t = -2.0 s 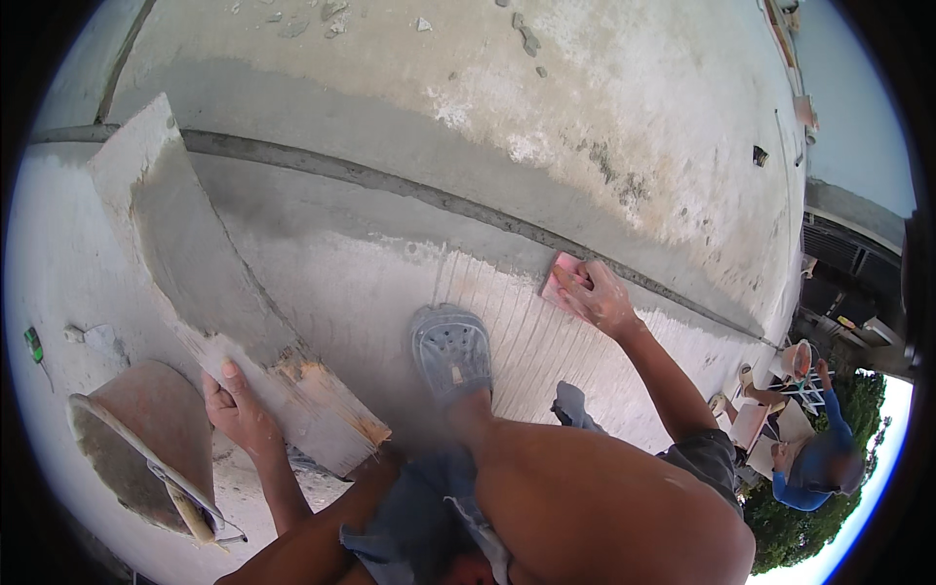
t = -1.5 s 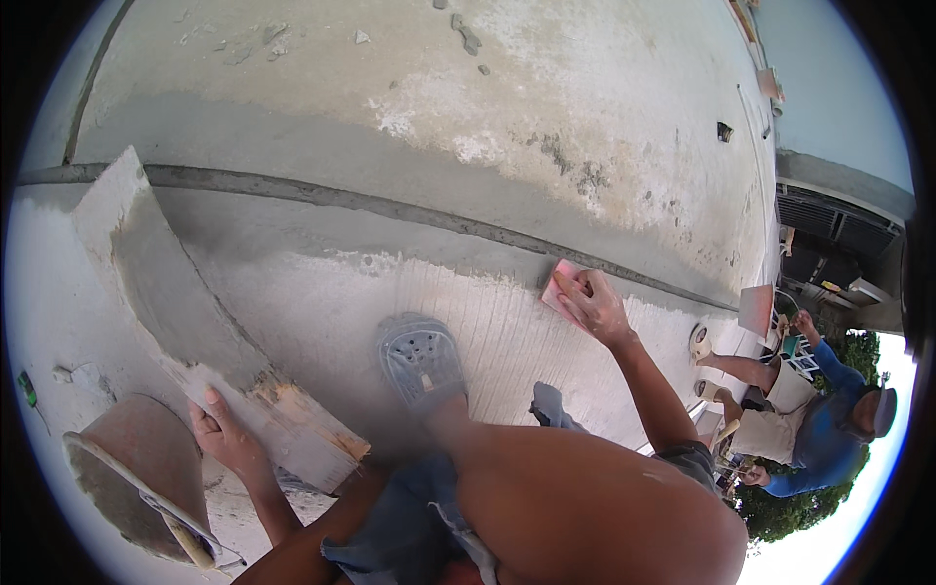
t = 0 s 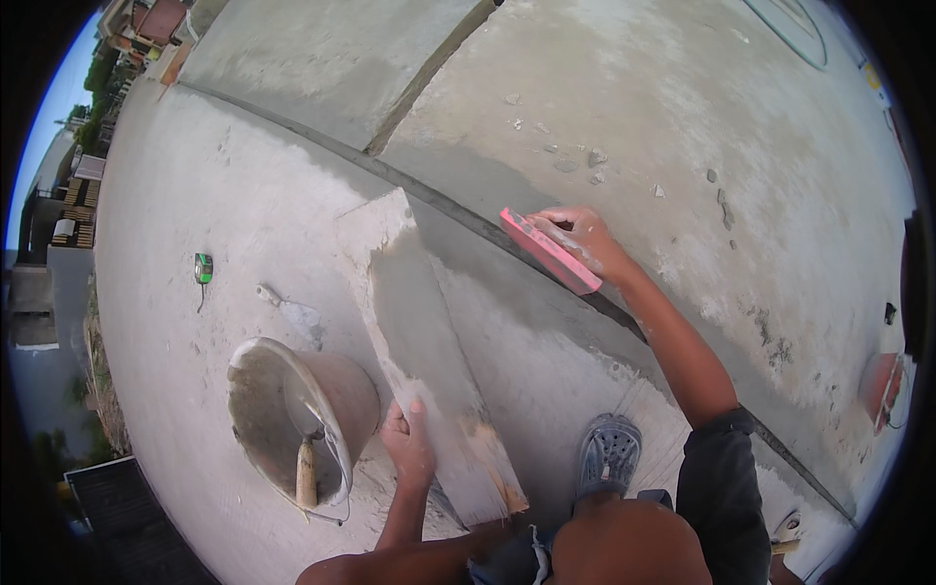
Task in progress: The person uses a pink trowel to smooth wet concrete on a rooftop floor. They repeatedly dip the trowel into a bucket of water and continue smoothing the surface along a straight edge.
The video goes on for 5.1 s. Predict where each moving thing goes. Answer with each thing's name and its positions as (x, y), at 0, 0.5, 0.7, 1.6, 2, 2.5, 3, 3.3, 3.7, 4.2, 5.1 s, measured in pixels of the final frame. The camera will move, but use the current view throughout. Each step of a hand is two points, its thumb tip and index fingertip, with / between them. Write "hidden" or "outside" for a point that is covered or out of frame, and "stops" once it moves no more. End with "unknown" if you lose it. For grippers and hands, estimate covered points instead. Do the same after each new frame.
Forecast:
pink sponge float: (550, 252) (538, 268) (548, 275) (616, 317) (679, 358) (600, 302) (639, 338) (694, 370) (633, 321) (623, 398) (579, 399)
mortar-covered wooden board: (424, 354) (429, 355) (432, 356) (446, 365) (449, 371) (451, 365) (445, 371) (450, 367) (453, 364) (434, 365) (412, 331)
left hand: (413, 401)/(414, 385) (420, 408)/(421, 392) (425, 407)/(426, 391) (433, 413)/(433, 396) (434, 416)/(437, 400) (435, 416)/(436, 399) (431, 418)/(433, 402) (433, 414)/(434, 397) (437, 414)/(440, 398) (413, 406)/(416, 391) (402, 396)/(401, 378)
right hand: (534, 221)/(530, 228) (523, 242)/(522, 240) (533, 249)/(532, 245) (602, 293)/(601, 284) (666, 335)/(661, 325) (589, 278)/(587, 272) (628, 315)/(622, 306) (681, 347)/(674, 339) (629, 290)/(621, 284) (655, 363)/(609, 364) (582, 398)/(586, 369)

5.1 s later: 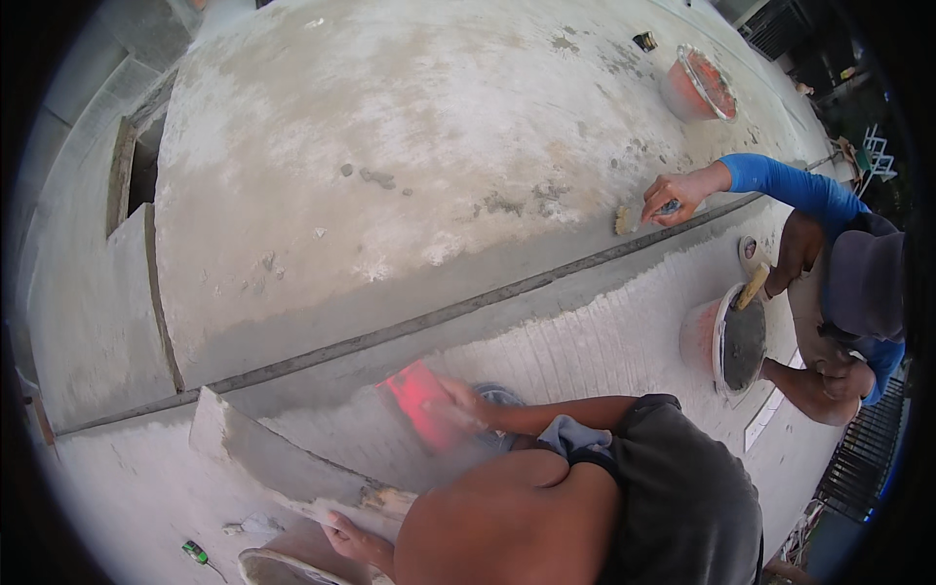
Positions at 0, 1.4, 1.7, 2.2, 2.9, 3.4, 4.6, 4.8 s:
pink sponge float: (427, 405) (299, 358) (304, 360) (343, 345) (350, 341) (384, 332) (364, 340) (419, 323)
mortar-covered wooden board: (292, 471) (331, 477) (329, 475) (333, 465) (340, 463) (345, 455) (346, 461) (342, 467)
left hand: (325, 513)/(324, 503) (362, 519)/(361, 510) (360, 516)/(359, 509) (362, 509)/(360, 499) stops
right hand: (426, 404)/(411, 383) (315, 356)/(289, 340) (322, 355)/(294, 343) (362, 340)/(335, 328) (368, 335)/(344, 325) (408, 329)/(379, 318) (385, 332)/(361, 325) (442, 316)/(415, 306)

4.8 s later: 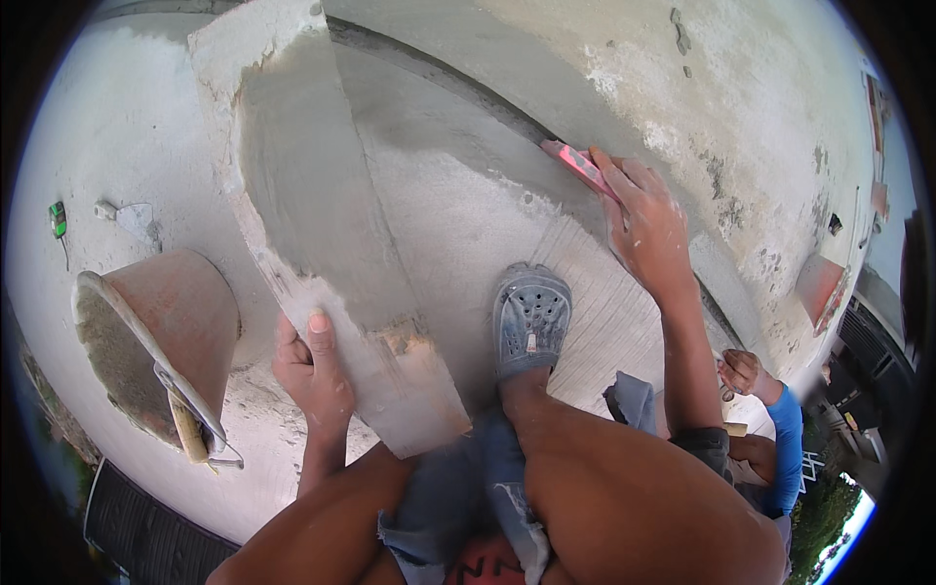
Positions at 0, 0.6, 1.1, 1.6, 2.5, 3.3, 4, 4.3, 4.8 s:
pink sponge float: (582, 170) (696, 266) (472, 254) (533, 294) (478, 211) (401, 229) (469, 269) (528, 195) (465, 304)
mortar-covered wooden board: (319, 234) (318, 222) (289, 209) (278, 209) (276, 233) (269, 219) (273, 224) (274, 217) (279, 223)
left hand: (312, 315)/(308, 287) (303, 314)/(307, 288) (273, 282)/(278, 255) (270, 285)/(274, 259) (284, 329)/(286, 303) stops
right hand: (612, 193)/(601, 154) (711, 289)/(718, 250) (528, 232)/(459, 192) (521, 267)/(452, 216) (477, 224)/(488, 192) (393, 220)/(408, 193) (472, 260)/(478, 246) (525, 206)/(534, 184) (461, 293)/(457, 266)

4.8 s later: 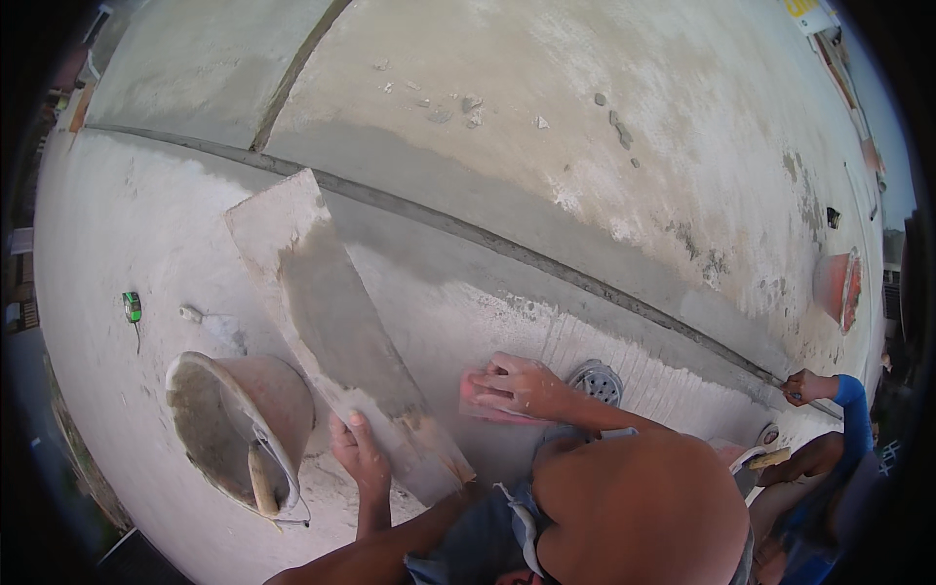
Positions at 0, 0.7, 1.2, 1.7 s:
pink sponge float: (488, 396) (488, 239) (459, 225) (470, 233)
right hand: (484, 388)/(479, 368) (495, 245)/(487, 207) (477, 235)/(462, 207) (489, 245)/(474, 219)

